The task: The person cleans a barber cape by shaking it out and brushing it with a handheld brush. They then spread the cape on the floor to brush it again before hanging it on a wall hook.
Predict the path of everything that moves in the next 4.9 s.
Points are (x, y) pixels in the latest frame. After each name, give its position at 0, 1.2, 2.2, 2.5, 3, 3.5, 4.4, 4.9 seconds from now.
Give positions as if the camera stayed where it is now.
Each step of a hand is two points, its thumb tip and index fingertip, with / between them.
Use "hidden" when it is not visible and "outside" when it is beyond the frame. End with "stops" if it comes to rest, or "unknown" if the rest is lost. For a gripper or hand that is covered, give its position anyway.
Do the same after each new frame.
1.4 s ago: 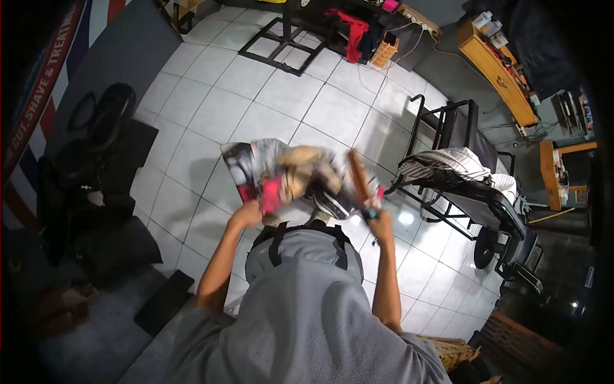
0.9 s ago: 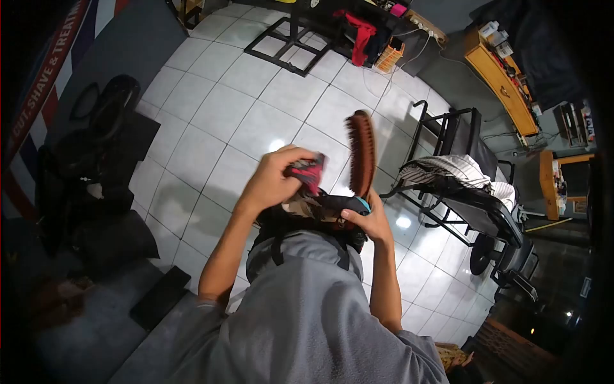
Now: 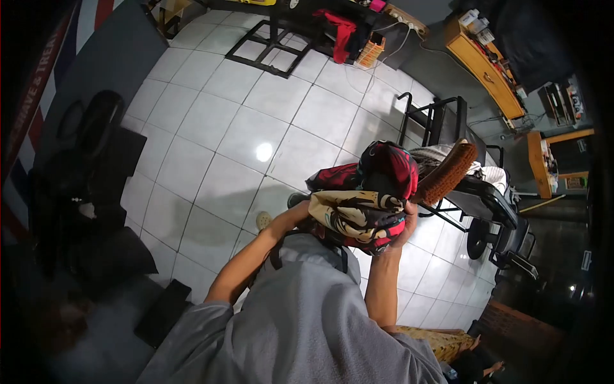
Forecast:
patterned gray barber cape: (366, 200) (296, 206) (286, 213) (307, 197) (321, 143) (293, 188) (308, 195) (306, 182)
wooden hand brush: (443, 178) (371, 209) (346, 233) (373, 156) (384, 185) (363, 216) (372, 185) (350, 181)
left hand: (324, 206)/(327, 205) (298, 186)/(308, 175) (236, 238)/(235, 230) (233, 163)/(232, 155) (257, 202)/(258, 184) (242, 217)/(242, 210) (270, 189)/(271, 182) (338, 213)/(332, 205)
right hand: (410, 202)/(397, 185) (344, 229)/(341, 226) (376, 248)/(368, 240) (397, 179)/(396, 175) (397, 212)/(394, 207) (380, 243)/(379, 238) (378, 215)/(377, 218) (342, 206)/(345, 206)

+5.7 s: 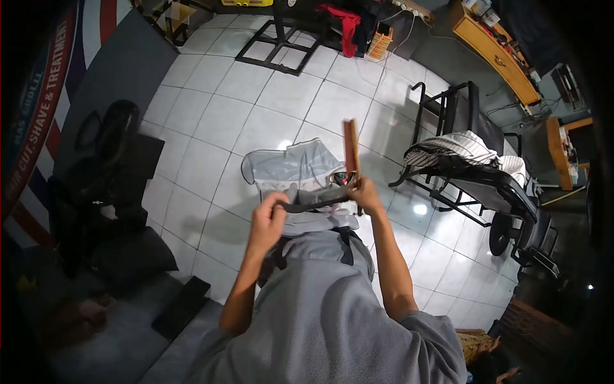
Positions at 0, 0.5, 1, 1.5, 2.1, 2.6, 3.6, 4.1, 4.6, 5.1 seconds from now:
patterned gray barber cape: (302, 182) (310, 172) (317, 165) (329, 172) (324, 158) (318, 148) (320, 172) (318, 168) (293, 160) (298, 166)
wooden hand brush: (352, 156) (392, 129) (418, 124) (423, 132) (363, 187) (331, 173) (317, 173) (364, 171) (309, 180) (367, 170)
left hand: (281, 209)/(287, 203) (315, 201)/(307, 179) (323, 197)/(314, 195) (329, 120)/(319, 126) (301, 101)/(302, 101) (309, 111)/(309, 113) (297, 136)/(307, 119) (301, 121)/(296, 122) (266, 105)/(264, 103) (283, 126)/(285, 117)
right hand: (348, 189)/(354, 186) (346, 163)/(361, 165) (373, 153)/(384, 156) (409, 183)/(377, 188) (367, 201)/(363, 210) (340, 192)/(333, 189) (332, 197)/(332, 197) (374, 196)/(368, 205) (322, 198)/(323, 196) (372, 190)/(366, 202)

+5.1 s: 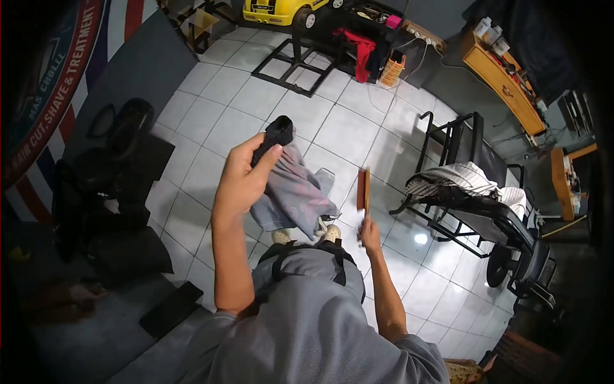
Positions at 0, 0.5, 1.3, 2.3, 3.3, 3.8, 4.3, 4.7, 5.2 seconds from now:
patterned gray barber cape: (292, 187) (288, 169) (331, 163) (327, 187) (303, 205) (282, 187) (258, 190) (269, 194) (237, 179)
wooden hand brush: (365, 196) (313, 206) (337, 159) hidden (330, 146) (372, 140) (335, 241) (326, 142) (330, 238)
left hand: (281, 150)/(284, 141) (270, 139)/(277, 130) (331, 147)/(332, 133) (314, 199)/(354, 158) (282, 172)/(312, 166) (259, 147)/(264, 147) (230, 131)/(222, 100) (266, 180)/(255, 142) (237, 189)/(206, 152)
right hand: (368, 216)/(361, 227) (317, 217)/(319, 219) (341, 197)/(326, 212) (331, 215)/(324, 230) (328, 192)/(336, 185) (368, 190)/(348, 206) (341, 237)/(349, 244) (340, 181)/(330, 198) (333, 236)/(342, 243)

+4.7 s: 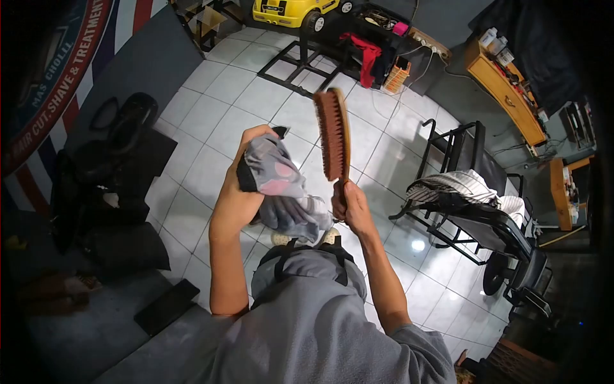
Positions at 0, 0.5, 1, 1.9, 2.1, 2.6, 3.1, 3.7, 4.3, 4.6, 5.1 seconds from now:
patterned gray barber cape: (284, 190) (253, 174) (293, 200) (326, 178) (316, 193) (315, 186) (303, 180) (307, 184) (285, 182) (312, 190) (284, 193)
wooden hand brush: (336, 144) (331, 239) (312, 139) (350, 146) (323, 186) (345, 201) (323, 209) (362, 142) (334, 245) (341, 158) (329, 245)
left hand: (281, 177)/(273, 138) (253, 184)/(222, 146) (316, 216)/(307, 175) (324, 203)/(343, 180) (304, 193)/(317, 165) (285, 182)/(300, 153) (266, 163)/(272, 133) (284, 142)/(269, 140) (245, 124)/(227, 123) (287, 145)/(289, 135) (265, 116)/(256, 98)
right hand: (349, 182)/(337, 198) (335, 237)/(342, 245) (338, 193)/(327, 210) (367, 192)/(349, 204) (333, 201)/(330, 210) (352, 218)/(348, 229) (318, 216)/(318, 219) (365, 177)/(351, 198) (341, 243)/(351, 247) (357, 190)/(350, 213) (330, 242)/(340, 243)

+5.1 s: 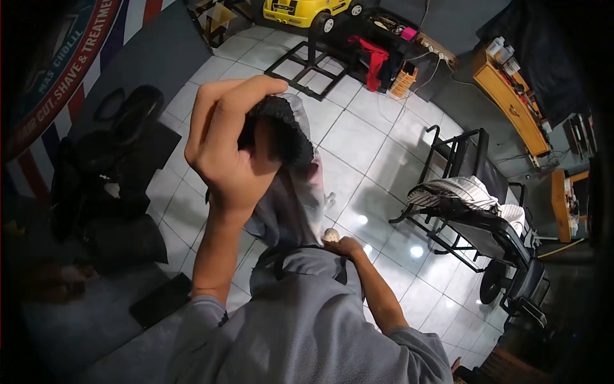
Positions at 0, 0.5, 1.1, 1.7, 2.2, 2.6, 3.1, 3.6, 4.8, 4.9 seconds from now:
patterned gray barber cape: (292, 178) (325, 191) (301, 190) (323, 170) (315, 168) (317, 136) (305, 161) (309, 155) (298, 171) (303, 173)
wooden hand brush: (329, 244) (369, 151) (343, 229) (350, 203) (357, 173) (351, 180) (344, 187) hidden (351, 221) (363, 193)
left hand: (277, 103)/(270, 85) (312, 140)/(332, 124) (286, 135)/(277, 140) (350, 107)/(340, 126) (322, 141)/(313, 116) (332, 131)/(326, 98) (314, 129)/(299, 91) (320, 125)/(293, 86) (302, 142)/(276, 115) (303, 151)/(301, 139)
right hand: (330, 241)/(340, 243) (372, 188)/(357, 208) (349, 238)/(354, 249) (315, 212)/(313, 215) (365, 199)/(358, 215) (324, 202)/(317, 202) (352, 207)/(348, 221) (321, 215)/(321, 225) (352, 225)/(354, 240) (360, 212)/(359, 231)

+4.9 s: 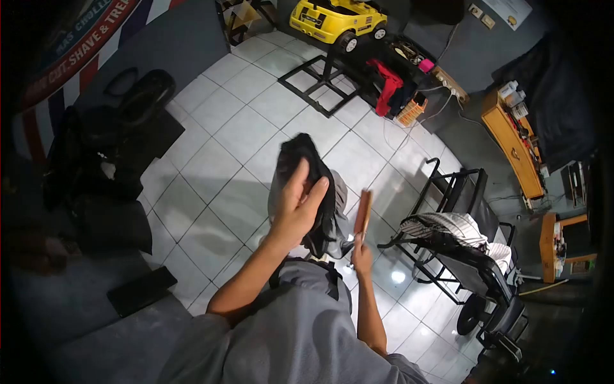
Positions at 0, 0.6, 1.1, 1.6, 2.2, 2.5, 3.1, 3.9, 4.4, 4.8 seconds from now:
patterned gray barber cape: (322, 200) (317, 227) (318, 213) (315, 210) (286, 223) (313, 229) (314, 216) (314, 231) (320, 211) (322, 212)
wooden hand brush: (363, 219) (379, 210) (405, 156) (342, 260) (334, 267) (381, 189) (335, 271) (396, 205) (348, 255) (350, 252)
left hand: (326, 178)/(324, 165) (279, 225)/(282, 213) (244, 150)/(251, 136) (246, 262)/(247, 257) (262, 260)/(255, 247) (251, 178)/(257, 171) (250, 255)/(249, 252) (256, 196)/(262, 184) (253, 247)/(265, 241) (254, 248)/(260, 242)
right hand: (358, 237)/(353, 255) (376, 255)/(381, 247) (403, 207)/(408, 199) (353, 278)/(354, 276) (347, 291)/(347, 283) (390, 228)/(390, 217) (348, 284)/(351, 284) (387, 243)/(392, 236) (357, 282)/(358, 276) (355, 285)/(355, 280)

